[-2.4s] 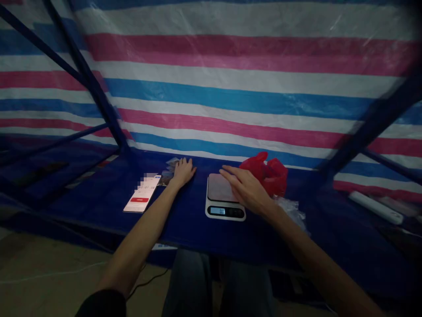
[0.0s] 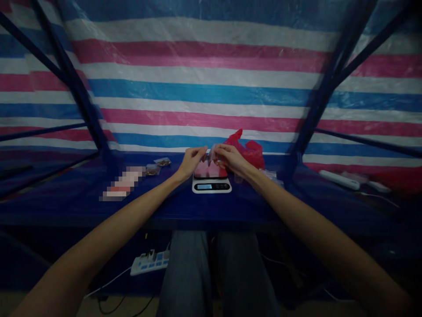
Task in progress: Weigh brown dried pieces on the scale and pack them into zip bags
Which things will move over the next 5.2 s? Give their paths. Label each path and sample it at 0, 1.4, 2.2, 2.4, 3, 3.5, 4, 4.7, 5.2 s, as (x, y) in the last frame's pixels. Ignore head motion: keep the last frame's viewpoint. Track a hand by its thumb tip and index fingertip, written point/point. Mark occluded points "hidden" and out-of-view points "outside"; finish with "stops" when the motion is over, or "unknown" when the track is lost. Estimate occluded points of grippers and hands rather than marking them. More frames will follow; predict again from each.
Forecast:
small zip bag of brown pieces: (210, 157) (207, 164) (207, 163) (208, 162) (208, 162) (207, 160) (206, 152) (204, 147) (208, 143)
left hand: (208, 147)/(204, 161) (207, 160)/(206, 164) (208, 157)/(207, 162) (209, 159)/(208, 162) (207, 161)/(203, 167) (203, 158)/(200, 163) (198, 146)/(196, 156) (194, 143)/(193, 151) (202, 132)/(196, 145)
right hand: (213, 150)/(215, 155) (206, 157)/(209, 161) (206, 159)/(206, 161) (206, 157)/(208, 160) (210, 161)/(210, 163) (212, 155)/(212, 159) (213, 145)/(209, 152) (214, 148)/(215, 145) (214, 144)/(209, 149)

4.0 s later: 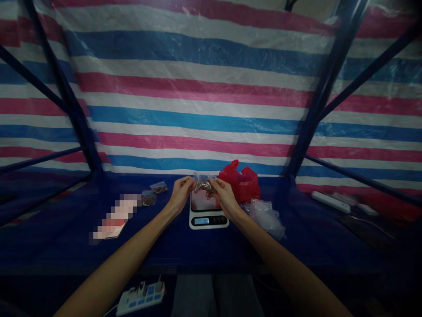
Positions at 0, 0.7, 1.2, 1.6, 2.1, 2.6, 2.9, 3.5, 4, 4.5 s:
small zip bag of brown pieces: (204, 184) (201, 178) (206, 177) (261, 159) (244, 169) (242, 175) (243, 171) (263, 153) hidden hidden
small zip bag of brown pieces: (159, 188) (159, 188) (159, 188) (159, 188) (159, 188) (159, 188) (159, 188) (159, 188) (159, 188) (201, 171)
left hand: (196, 179)/(193, 188) (192, 175)/(191, 182) (200, 167)/(194, 179) (193, 168)/(195, 177) (195, 183)/(197, 190) (196, 185)/(198, 191) (196, 183)/(199, 189) (181, 181)/(181, 183) (160, 189)/(162, 185) (199, 167)/(200, 171)
right hand: (211, 179)/(207, 183) (211, 181)/(212, 174) (211, 180)/(207, 182) (265, 162)/(262, 162) (246, 169)/(244, 167) (240, 175)/(241, 177) (241, 167)/(241, 169) (273, 155)/(266, 155) (291, 218)/(273, 205) (207, 173)/(206, 169)

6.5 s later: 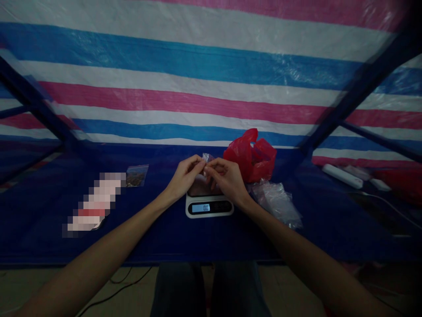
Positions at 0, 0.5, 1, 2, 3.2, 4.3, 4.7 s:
small zip bag of brown pieces: (206, 164) (204, 167) (209, 167) (206, 170) (199, 160) (185, 147) (188, 160)
left hand: (206, 162)/(205, 170) (206, 170)/(207, 170) (209, 167)/(207, 172) (204, 171)/(201, 175) (187, 154)/(181, 164) (173, 139)/(171, 150) (181, 147)/(177, 160)
right hand: (202, 167)/(205, 172) (205, 166)/(208, 171) (208, 168)/(206, 172) (208, 170)/(207, 175) (211, 159)/(200, 160) (208, 167)/(218, 158) (208, 160)/(200, 159)

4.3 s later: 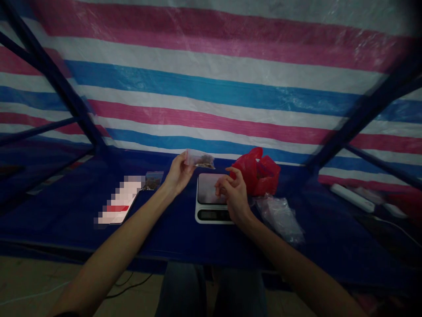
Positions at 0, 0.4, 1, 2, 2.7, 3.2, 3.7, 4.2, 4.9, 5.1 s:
small zip bag of brown pieces: (200, 160) (203, 172) (285, 157) (263, 167) (261, 168) (265, 163) hidden hidden hidden hidden
small zip bag of brown pieces: (153, 181) (153, 181) (153, 181) (153, 181) (153, 181) (153, 181) (153, 181) (158, 175) (217, 168) (217, 171)
left hand: (191, 153)/(188, 162) (198, 160)/(193, 171) (205, 165)/(198, 176) (204, 166)/(199, 176) (207, 167)/(202, 177) (206, 167)/(201, 176) (173, 169)/(172, 166) (155, 183)/(163, 181) (217, 167)/(209, 151) (212, 168)/(208, 160)
right hand: (218, 179)/(227, 171) (219, 172)/(211, 171) (300, 166)/(295, 162) (258, 169)/(257, 165) (260, 165)/(261, 166) (269, 155)/(263, 157) (303, 218)/(284, 197) (288, 223)/(285, 200) (221, 169)/(222, 174) (224, 170)/(223, 177)

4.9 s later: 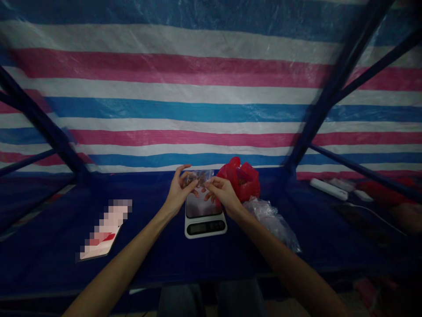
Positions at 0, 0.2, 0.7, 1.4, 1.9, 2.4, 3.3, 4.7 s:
small zip bag of brown pieces: (200, 180) (201, 183) (200, 196) (202, 194) (199, 194) (200, 198) (202, 192) (193, 187)
left hand: (199, 180)/(192, 166) (196, 181)/(192, 174) (200, 192)/(195, 204) (201, 189)/(202, 194) (201, 188)/(201, 197) (201, 191)/(194, 203) (206, 196)/(206, 199) (185, 182)/(182, 190)
right hand: (203, 181)/(206, 186) (206, 182)/(207, 188) (196, 196)/(204, 199) (199, 193)/(202, 195) (199, 194)/(200, 196) (200, 195)/(201, 195) (203, 191)/(205, 194) (207, 183)/(206, 188)

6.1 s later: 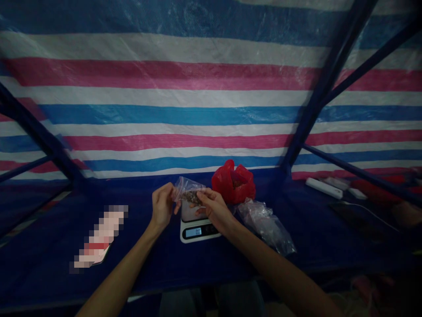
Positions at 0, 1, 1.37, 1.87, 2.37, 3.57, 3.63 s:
small zip bag of brown pieces: (189, 193) (238, 175) (235, 176) (237, 183) hidden (237, 178) (237, 178)
left hand: (173, 185)/(171, 198) (192, 211)/(190, 217) (191, 209)/(191, 215) (190, 207)/(192, 211) stops
right hand: (196, 194)/(193, 194) (238, 168)/(235, 171) (232, 168)/(233, 171) (230, 180)/(228, 179) (230, 180)/(226, 181) (237, 172)/(237, 173) (237, 172)/(235, 171)

